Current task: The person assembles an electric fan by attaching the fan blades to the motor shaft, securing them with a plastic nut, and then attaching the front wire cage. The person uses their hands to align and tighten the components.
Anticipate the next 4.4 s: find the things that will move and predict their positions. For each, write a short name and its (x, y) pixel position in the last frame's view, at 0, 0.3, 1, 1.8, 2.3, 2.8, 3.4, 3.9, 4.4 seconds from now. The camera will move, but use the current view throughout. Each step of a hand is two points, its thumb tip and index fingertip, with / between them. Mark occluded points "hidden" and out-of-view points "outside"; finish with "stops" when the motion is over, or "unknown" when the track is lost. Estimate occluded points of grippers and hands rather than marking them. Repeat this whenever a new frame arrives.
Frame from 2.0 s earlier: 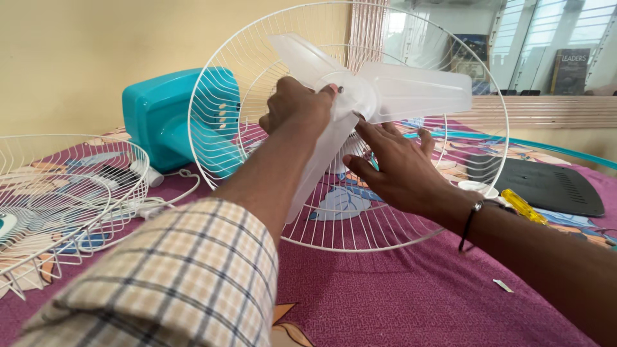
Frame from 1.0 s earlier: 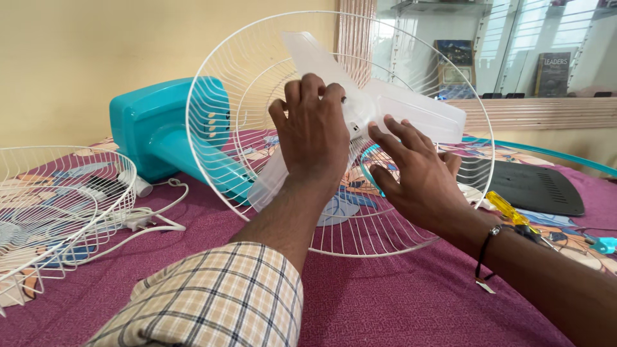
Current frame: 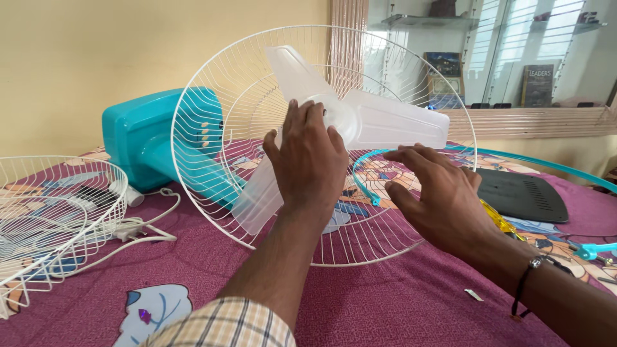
white plastic blade nut: (450, 203) (450, 203) (450, 203) (453, 196) (497, 167) (516, 129) (331, 114) (320, 115) (338, 128)
left hand: (331, 130)/(316, 106) (351, 145)/(331, 111) (373, 159)/(375, 135) (379, 169)/(375, 146) (363, 158)/(354, 131) (317, 145)/(311, 124) (314, 111)/(317, 115) (309, 109)/(310, 111) (328, 123)/(326, 120)
right hand: (389, 189)/(387, 157) (398, 177)/(394, 157) (477, 164)/(462, 159) (446, 208)/(450, 198) (505, 162)/(510, 168) (542, 119)/(531, 120) (358, 93)/(348, 106) (363, 106)/(350, 110) (353, 135)/(351, 114)

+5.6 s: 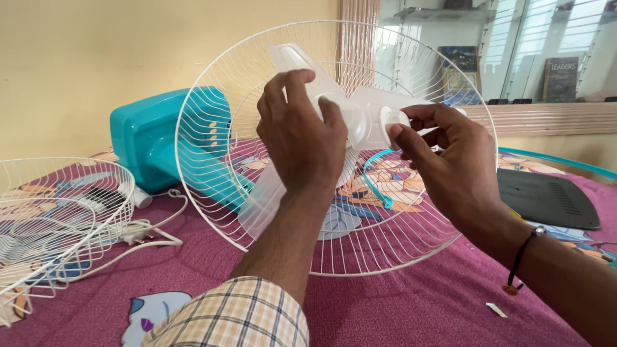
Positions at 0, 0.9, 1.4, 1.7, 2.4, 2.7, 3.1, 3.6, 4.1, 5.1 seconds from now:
white plastic blade nut: (393, 126) (400, 117) (398, 122) (386, 113) (340, 109) (340, 110) (341, 110) (340, 109) (337, 111) (347, 109)
left hand: (324, 101)/(308, 77) (338, 127)/(306, 89) (335, 124)/(306, 97) (340, 125)/(284, 82) (328, 127)/(291, 84) (328, 126)/(291, 88) (331, 130)/(292, 87) (343, 121)/(321, 100) (347, 123)/(308, 87) (355, 118)/(317, 80)
right hand: (395, 130)/(403, 120) (414, 122)/(392, 127) (415, 119)/(401, 130) (388, 115)/(392, 102) (342, 115)/(350, 94) (338, 117)/(351, 100) (344, 121)/(342, 96) (373, 129)/(393, 77) (373, 156)/(378, 128) (377, 167)/(372, 151)

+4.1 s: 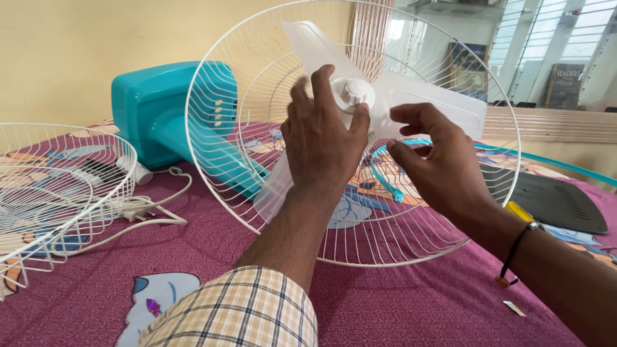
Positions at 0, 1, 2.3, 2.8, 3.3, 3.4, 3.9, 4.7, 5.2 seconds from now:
translucent three-blade fan rotor: (351, 103) (361, 102) stops
white plastic blade nut: (355, 94) (365, 93) (365, 93) (364, 91) (366, 94) stops
left hand: (364, 108)/(326, 66) (372, 104)/(336, 59) (374, 103)/(331, 60) (387, 92)/(334, 60) (354, 95)/(335, 54) (354, 97)/(335, 58) (373, 105)/(363, 71) (381, 82)/(349, 60) (371, 87)/(376, 58)
right hand: (390, 144)/(395, 115) (393, 155)/(387, 139) (394, 157)/(388, 141) (393, 157)/(386, 141) (394, 158)/(388, 143) (393, 158)/(387, 143) (394, 161)/(389, 145) (390, 164)/(389, 149) (394, 163)/(390, 150)

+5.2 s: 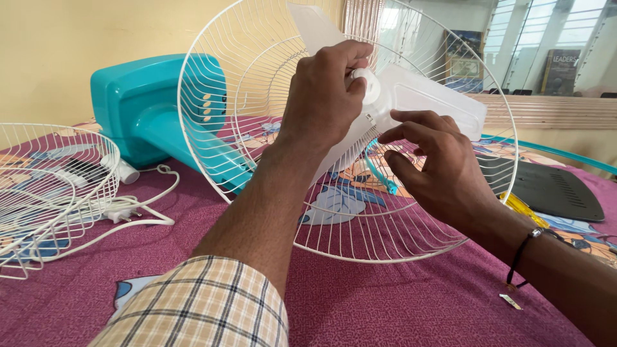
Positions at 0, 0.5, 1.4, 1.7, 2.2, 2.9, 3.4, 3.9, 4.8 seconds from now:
left hand: (363, 79)/(368, 48) (373, 89)/(355, 72) (358, 81)/(366, 22) (362, 91)/(357, 38) (366, 70)/(346, 27) (371, 91)/(356, 68) (372, 71)/(347, 45) (359, 93)/(373, 75) (349, 56)/(363, 2)

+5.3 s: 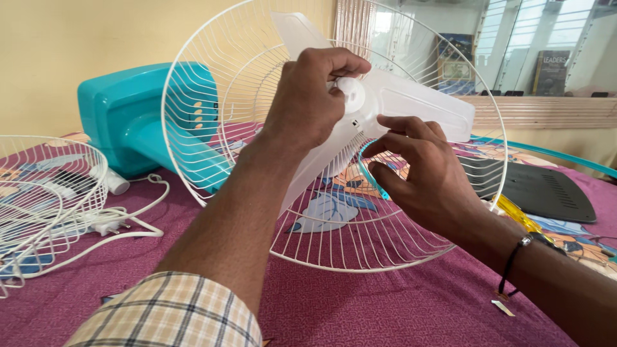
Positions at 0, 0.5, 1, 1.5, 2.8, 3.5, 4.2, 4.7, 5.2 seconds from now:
left hand: (339, 90)/(365, 63) (359, 93)/(348, 65) (355, 84)/(338, 50) (349, 94)/(373, 83) (338, 82)/(371, 63) (345, 95)/(356, 70) (368, 81)/(336, 78) (321, 87)/(304, 93) (317, 91)/(307, 91)
right hand: (375, 171)/(372, 161) (376, 175)/(374, 160) (376, 173)/(373, 160) (375, 174)/(373, 160) (375, 174)/(374, 161) (373, 174)/(373, 162) (374, 173)/(372, 161) (389, 134)/(385, 121) (337, 92)/(353, 85)

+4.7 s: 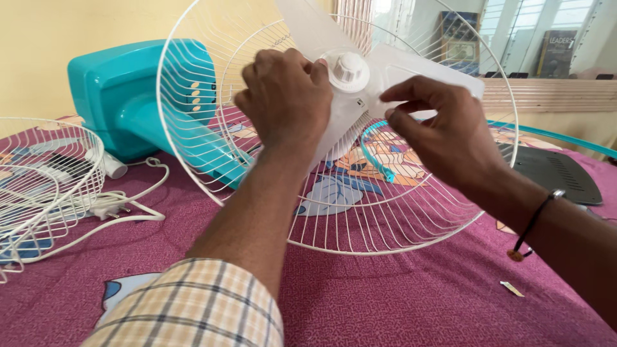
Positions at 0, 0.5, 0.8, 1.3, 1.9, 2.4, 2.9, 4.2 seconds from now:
left hand: (321, 66)/(303, 72) (317, 70)/(306, 70) (316, 74)/(306, 68) (314, 78)/(310, 67) (317, 78)/(312, 73) (319, 76)/(314, 74) (324, 79)/(319, 72) (324, 79)/(319, 72)
right hand: (393, 115)/(388, 101) (338, 71)/(354, 63) (343, 77)/(343, 58) (360, 61)/(342, 44) (334, 49)/(372, 82) (334, 74)/(370, 70) (359, 81)/(351, 59) (339, 68)/(377, 78)

